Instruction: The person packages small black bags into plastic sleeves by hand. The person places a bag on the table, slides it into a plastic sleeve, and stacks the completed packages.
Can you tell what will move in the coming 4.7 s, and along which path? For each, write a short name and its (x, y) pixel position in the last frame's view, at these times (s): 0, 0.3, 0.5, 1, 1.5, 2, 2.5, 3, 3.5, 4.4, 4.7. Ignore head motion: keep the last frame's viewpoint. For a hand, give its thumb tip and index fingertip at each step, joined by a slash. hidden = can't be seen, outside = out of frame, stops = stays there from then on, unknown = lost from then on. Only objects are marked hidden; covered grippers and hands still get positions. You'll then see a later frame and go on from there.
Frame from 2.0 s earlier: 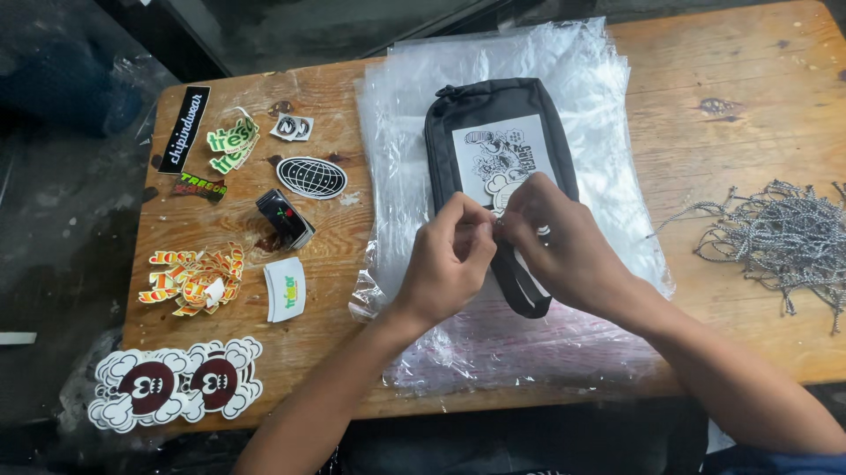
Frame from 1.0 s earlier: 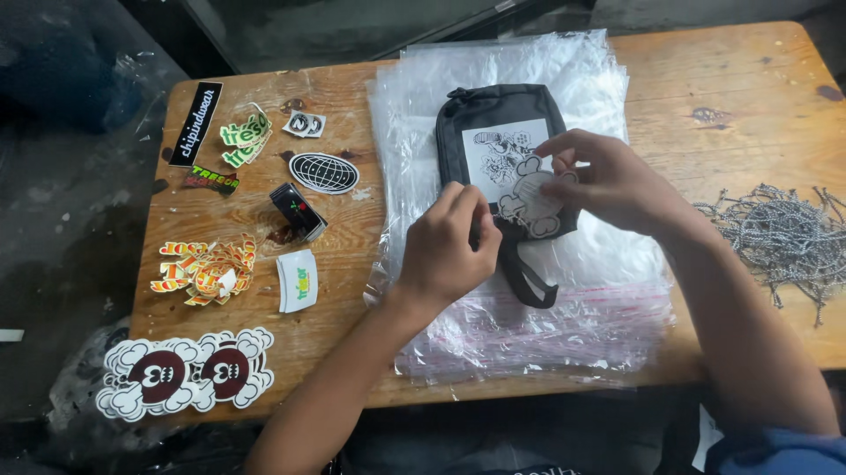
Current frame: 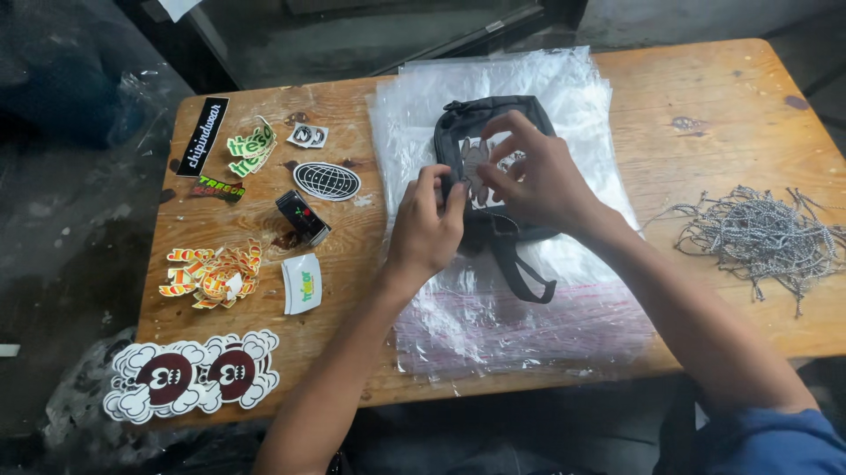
black pouch with cartoon label: (497, 169) (497, 174) (495, 173) (527, 191) (678, 268) (683, 322) (697, 346) (689, 394) (680, 395) (662, 291) (651, 244)
skull and crossbones tag: (489, 172) (484, 172) (481, 173) (486, 185) (628, 264) (643, 314) (660, 341) (657, 392) (648, 391) (587, 267) (564, 215)
clear plastic sleeve: (509, 215) (509, 215) (509, 215) (509, 215) (509, 215) (509, 215) (518, 212) (525, 213) (526, 205) stops
gray braided tag string: (502, 222) (510, 223) (504, 220) (517, 235) (684, 342) (702, 376) (733, 407) (754, 452) (744, 448) (649, 318) (610, 258)
left hand: (459, 184)/(446, 173) (455, 182)/(440, 172) (452, 180)/(436, 174) (487, 194)/(462, 195) (547, 253)/(506, 282) (495, 286)/(492, 276) (499, 281)/(491, 278) (501, 219)/(492, 232) (541, 246)/(509, 244) (519, 230)/(537, 237) (535, 229)/(547, 228)
right hand: (484, 172)/(482, 136) (497, 150)/(493, 124) (467, 148)/(502, 134) (577, 187)/(588, 180) (717, 332)/(717, 297) (720, 374)/(732, 363) (741, 420)/(756, 404) (758, 432)/(750, 391) (748, 431)/(737, 388) (674, 317)/(683, 302) (635, 250)/(636, 238)

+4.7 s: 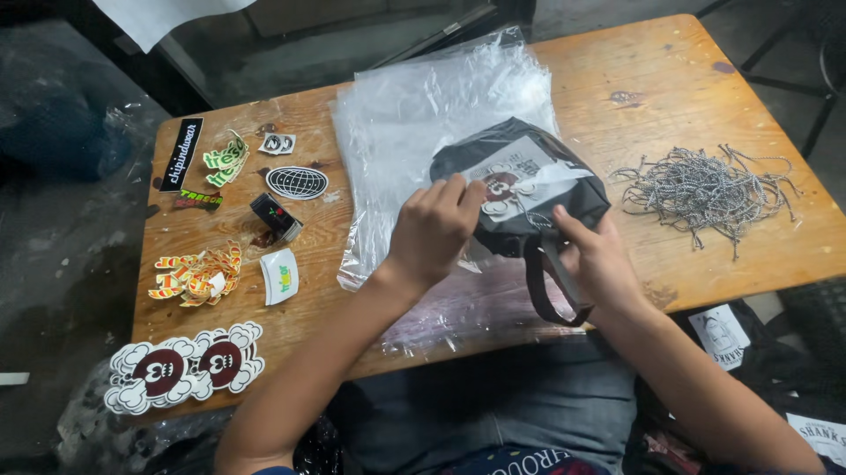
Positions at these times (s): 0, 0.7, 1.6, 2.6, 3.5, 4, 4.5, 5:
black pouch with cartoon label: (518, 185) (500, 123) (502, 127) (491, 137) stops
skull and crossbones tag: (501, 189) (483, 110) (484, 125) (474, 153) stops
clear plastic sleeve: (456, 178) (465, 170) (467, 182) (457, 190) (435, 203) (435, 203) (435, 203) (458, 183)
white sticker with green and yellow logo: (280, 276) (280, 276) (280, 276) (280, 276) (280, 276) (272, 280) (367, 273) (503, 264)
left hand: (468, 200)/(476, 197) (475, 219)/(476, 231) (406, 280)/(403, 259) (462, 223)/(452, 167) (348, 411)/(373, 360) (345, 414)/(370, 373) (453, 297)/(440, 260) (470, 213)/(473, 211)
right hand: (554, 208)/(557, 198) (523, 160)/(522, 156) (535, 205)/(554, 179) (488, 185)/(495, 141) (264, 299)/(260, 272) (273, 295)/(282, 300) (450, 194)/(450, 188) (547, 307)/(521, 277)

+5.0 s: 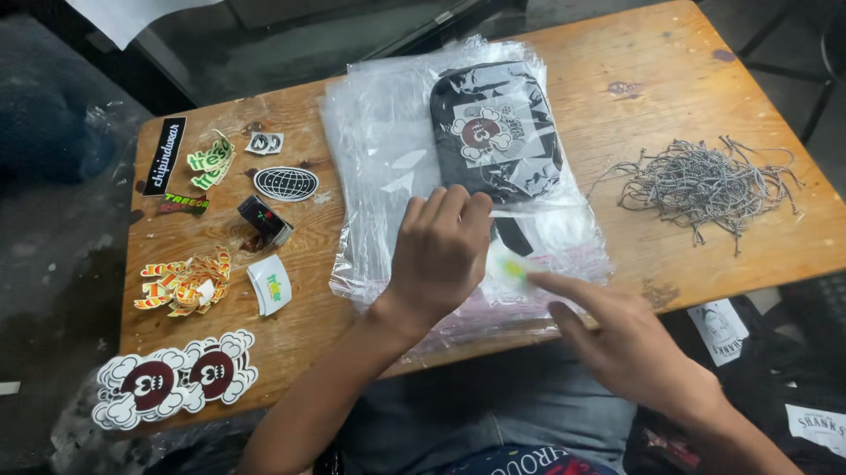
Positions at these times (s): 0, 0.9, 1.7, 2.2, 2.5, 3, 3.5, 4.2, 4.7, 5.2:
black pouch with cartoon label: (496, 132) (496, 132) (496, 132) (496, 132) (496, 132) (496, 132) (496, 132) (498, 154) (476, 211) (191, 473)
clear plastic sleeve: (463, 185) (466, 184) (463, 202) (459, 199) (457, 170) (459, 148) (457, 152) (467, 146) (474, 171) (153, 456)
white sticker with green and yellow logo: (512, 269) (519, 159) (519, 159) (519, 159) (519, 159) (519, 159) (519, 159) (517, 151) hidden hidden
left hand: (476, 217)/(479, 215) (415, 276)/(444, 236) (380, 355)/(397, 309) (419, 319)/(445, 284) (413, 288)/(430, 273) (394, 200)/(392, 216) (428, 210)/(444, 184) (462, 217)/(474, 171) (346, 248)/(320, 192) outside
right hand: (559, 314)/(531, 283) (482, 241)/(521, 207) (637, 313)/(631, 282) (606, 280)/(574, 260) (605, 248)/(581, 243) (565, 167)/(568, 182) (562, 171)/(566, 189) (513, 202)/(496, 178) (540, 240)/(528, 190) outside

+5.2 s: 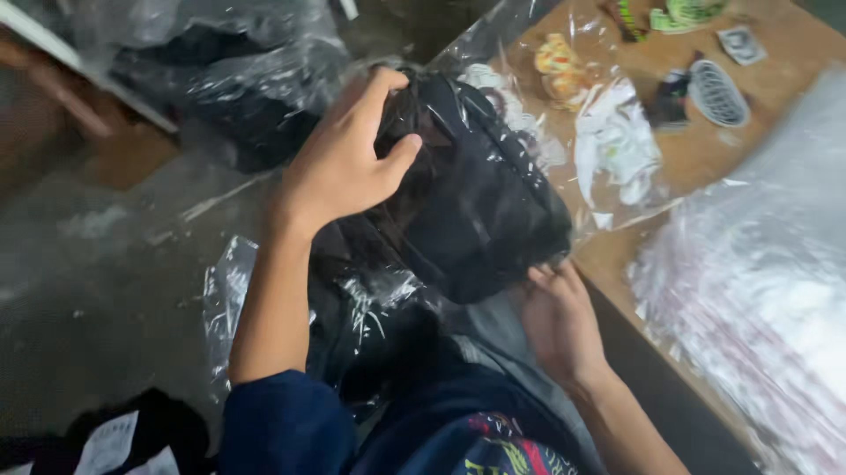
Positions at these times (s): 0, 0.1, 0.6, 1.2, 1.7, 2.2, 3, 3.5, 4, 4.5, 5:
black pouch with cartoon label: (469, 185) (391, 193) (395, 212) (400, 213) (428, 213) hidden hidden hidden hidden hidden hidden
clear plastic sleeve: (522, 152) (434, 164) (407, 197) (410, 203) (437, 206) hidden hidden hidden hidden hidden hidden
left hand: (414, 140)/(405, 95) (355, 145)/(348, 104) (371, 168)/(365, 148) (388, 185)/(385, 149) (396, 176)/(394, 148) (687, 222)/(696, 232) outside outside outside outside outside
right hand: (530, 273)/(529, 251) (466, 269)/(478, 270) (435, 251)/(467, 242) (417, 250)/(426, 203) (432, 251)/(447, 201) (715, 409)/(692, 390) outside outside outside outside outside

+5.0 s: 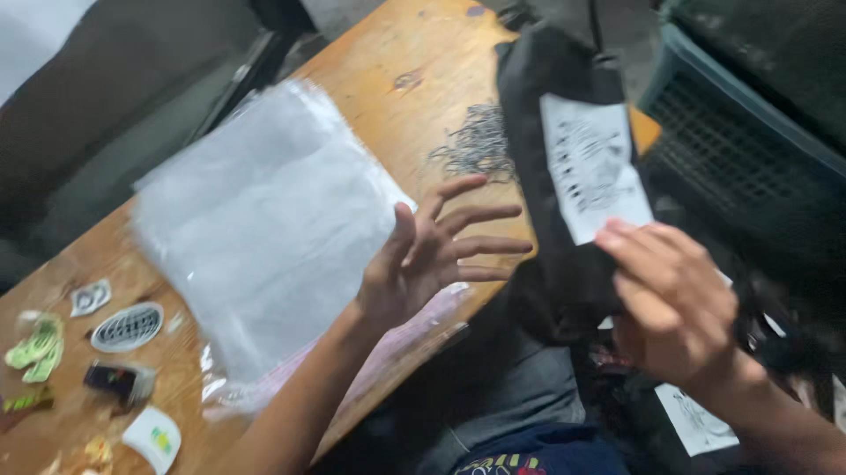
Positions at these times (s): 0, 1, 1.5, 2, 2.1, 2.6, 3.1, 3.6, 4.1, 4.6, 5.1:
black pouch with Shanks label: (582, 178) (306, 266) (301, 259) stops
skull and crossbones tag: hidden hidden outside outside outside outside outside (135, 335) (200, 255) (221, 267) (226, 273)
gray braided tag string: hidden hidden hidden hidden hidden hidden hidden (138, 322) (220, 206) (236, 258) (234, 258)
left hand: (404, 207)/(482, 187) (254, 279)/(227, 250) (171, 408)/(164, 385) outside outside outside outside (108, 409)/(135, 356) (176, 276)/(191, 250) (206, 293)/(203, 262) (207, 294)/(210, 265)
right hand: (600, 304)/(611, 278) (413, 193)/(399, 187) (316, 122)/(315, 124) outside outside outside outside (154, 376)/(122, 312) (237, 203)/(215, 206) (251, 253)/(240, 253) (244, 254)/(239, 254)

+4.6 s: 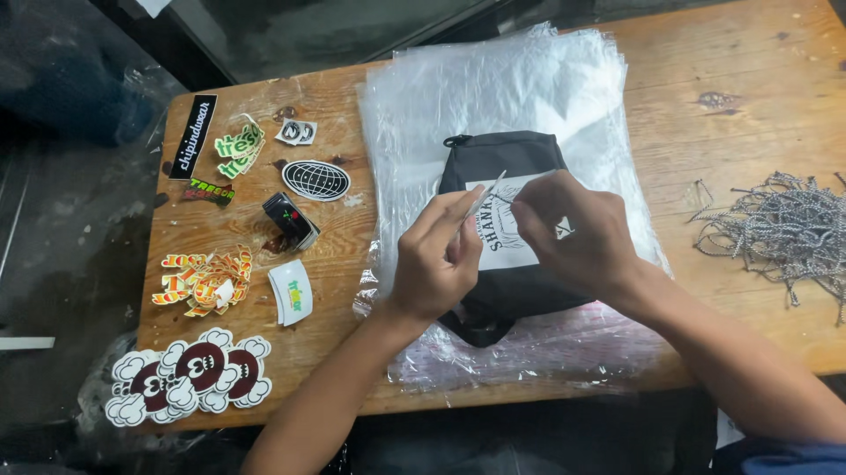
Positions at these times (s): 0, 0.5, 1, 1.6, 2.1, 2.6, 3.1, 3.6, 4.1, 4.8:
skull and crossbones tag: (481, 198) (487, 209) (491, 212) (495, 204) (517, 212) (535, 225) (514, 234) (524, 226) (528, 220) (523, 218)
gray braided tag string: (506, 201) (510, 201) (510, 204) (507, 201) (533, 191) (527, 217) (516, 259) (527, 247) (520, 250) (512, 250)
left hand: (471, 220)/(484, 189) (478, 225)/(493, 196) (486, 228)/(501, 201) (477, 223)/(495, 197) (481, 227)/(500, 207) (460, 312)/(477, 272) (512, 276)/(503, 279) (495, 267)/(520, 246) (499, 257)/(506, 264) (503, 255)/(509, 268)
right hand: (521, 205)/(518, 199) (520, 203)/(522, 201) (519, 201)/(524, 202) (511, 207)/(505, 183) (556, 167)/(543, 161) (535, 226)/(533, 223) (528, 279)/(525, 283) (530, 275)/(531, 265) (529, 261)/(532, 255) (519, 267)/(526, 263)

